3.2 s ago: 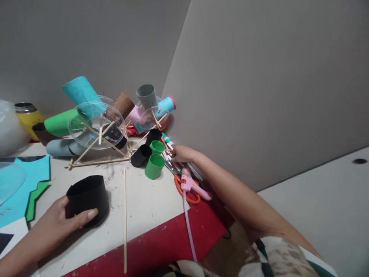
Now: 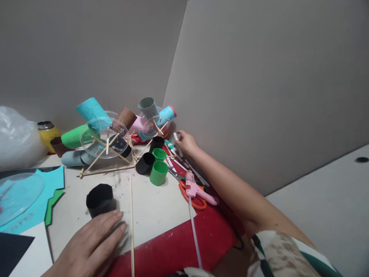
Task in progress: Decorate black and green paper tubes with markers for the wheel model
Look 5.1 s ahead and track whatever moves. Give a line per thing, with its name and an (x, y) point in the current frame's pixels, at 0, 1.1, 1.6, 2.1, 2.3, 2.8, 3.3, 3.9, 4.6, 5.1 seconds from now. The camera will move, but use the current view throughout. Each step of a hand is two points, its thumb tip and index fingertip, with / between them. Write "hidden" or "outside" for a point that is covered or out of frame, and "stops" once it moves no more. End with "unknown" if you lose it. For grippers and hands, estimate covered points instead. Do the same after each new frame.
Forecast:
black paper tube: (100, 201) (100, 201) (100, 201) (100, 201) (100, 201) (100, 201) (100, 201) (103, 207) (123, 242) (124, 240)
yellow-tipped white marker with green band: hidden hidden (160, 211) (143, 226) (143, 225) (167, 199) (164, 200) (168, 216) (154, 217) (156, 218)
small white marker cap: hidden hidden (147, 237) (129, 250) (129, 248) (131, 259) (127, 231) (136, 218) stops
left hand: (105, 243)/(125, 229) (106, 244)/(123, 231) (126, 255)/(133, 235) (130, 252)/outside (126, 247)/outside (129, 261)/outside (123, 249)/(128, 228) (111, 221)/(87, 178) (129, 268)/(128, 209) (128, 275)/(134, 211)
right hand: (172, 138)/(174, 134) (175, 155)/(176, 153) (156, 206)/(160, 204) (134, 221)/(134, 236) (137, 219)/(134, 235) (167, 186)/(170, 202) (159, 194)/(162, 206) (158, 216)/(154, 211) (141, 239)/(139, 216) (140, 229)/(140, 219)

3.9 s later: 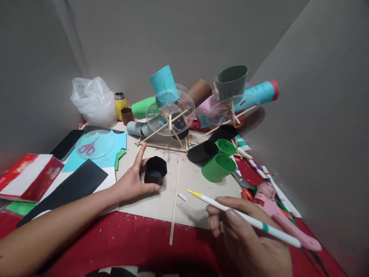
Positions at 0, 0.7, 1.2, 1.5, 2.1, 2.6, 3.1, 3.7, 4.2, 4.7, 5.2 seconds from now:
black paper tube: (155, 172) (172, 209) (174, 209) (176, 215) (175, 211) (158, 180) (160, 181) (161, 182) (162, 181) (158, 178) (160, 178)
yellow-tipped white marker with green band: (242, 217) (215, 207) (220, 210) (223, 211) (227, 208) (196, 221) (192, 216) (192, 215) (190, 210) (193, 212) (185, 212)
left hand: (161, 187)/(145, 143) (181, 235)/(176, 184) (179, 240)/(184, 189) (175, 248)/(191, 205) (175, 250)/(191, 206) (164, 204)/(166, 180) (168, 206)/(168, 179) (168, 209)/(168, 180) (168, 208)/(169, 178) (165, 196)/(168, 176) (168, 200)/(166, 178)
right hand: (226, 210)/(218, 201) (192, 218)/(196, 197) (193, 208)/(196, 200) (195, 207)/(198, 201) (211, 204)/(205, 190) (193, 215)/(179, 206) (182, 206)/(170, 199) (183, 206)/(171, 199) (183, 207)/(171, 199) (184, 208)/(176, 199) (179, 207)/(169, 200)

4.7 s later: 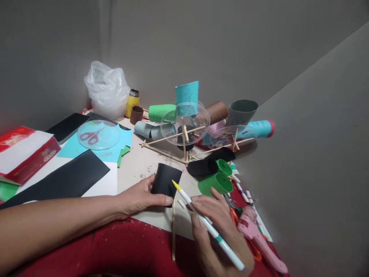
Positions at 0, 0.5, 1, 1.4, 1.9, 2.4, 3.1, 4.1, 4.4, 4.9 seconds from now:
yellow-tipped white marker with green band: (207, 225) (199, 223) (200, 220) (208, 220) (210, 220) (202, 224) (213, 226) (231, 223) (235, 219) (233, 234)
left hand: (177, 203)/(175, 183) (177, 208)/(172, 184) (178, 207)/(173, 183) (180, 206)/(174, 182) (180, 205)/(174, 182) (179, 205)/(174, 182) (177, 198)/(173, 186) (176, 196)/(171, 176) (179, 194)/(172, 175) (179, 194)/(175, 178)
right hand: (194, 218)/(192, 208) (189, 216)/(184, 208) (190, 213)/(185, 207) (195, 213)/(192, 206) (196, 212)/(194, 206) (190, 217)/(186, 210) (197, 220)/(197, 213) (221, 217)/(216, 210) (222, 223)/(233, 204) (223, 228)/(220, 214)

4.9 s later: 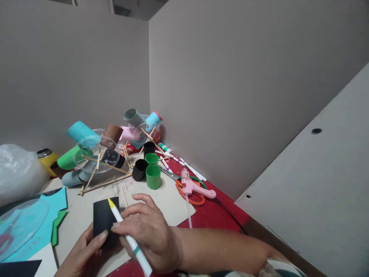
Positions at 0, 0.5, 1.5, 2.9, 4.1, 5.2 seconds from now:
yellow-tipped white marker with green band: (129, 237) (135, 232) (149, 241) (126, 248) (129, 245) (139, 233)
left hand: (109, 230)/(114, 211) (102, 230)/(114, 218) (108, 236)/(115, 217) (111, 258)/(116, 220) (113, 255)/(117, 219) (108, 247)/(115, 217)
right hand: (122, 240)/(113, 232) (132, 231)/(118, 226) (142, 239)/(127, 239) (126, 247)/(108, 250) (128, 244)/(117, 248) (137, 234)/(122, 233)

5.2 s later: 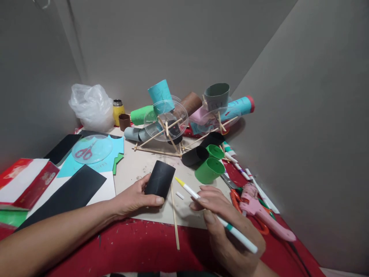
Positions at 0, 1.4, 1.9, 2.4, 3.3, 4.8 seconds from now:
black paper tube: (160, 181) hidden (162, 177) (153, 171) (159, 177) (154, 175)
yellow-tipped white marker with green band: (215, 215) (203, 177) (227, 188) (187, 184) stops
right hand: (202, 211)/(198, 204) (190, 193)/(196, 167) (220, 183)/(213, 185) (182, 190)/(179, 182) (185, 193)/(178, 184) (184, 189)/(178, 182)

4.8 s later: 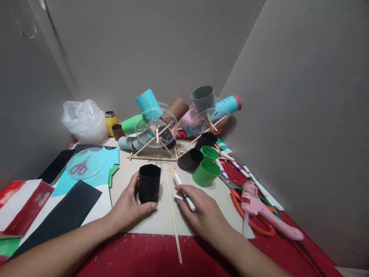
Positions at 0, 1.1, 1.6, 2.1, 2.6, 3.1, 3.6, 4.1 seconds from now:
black paper tube: (149, 185) (152, 187) (155, 190) (157, 190) stops
yellow-tipped white marker with green band: (184, 191) (219, 216) (212, 219) (201, 212) (198, 213) (195, 212) (198, 212) (201, 211)
left hand: (155, 202)/(147, 171) (161, 207)/(155, 180) (163, 212)/(162, 188) (164, 213)/(164, 195) stops
right hand: (181, 197)/(174, 190) (212, 220)/(209, 204) (198, 213)/(195, 208) (194, 211)/(188, 203) (191, 211)/(184, 204) (189, 210)/(183, 204) (192, 209)/(184, 203) (195, 208)/(187, 202)

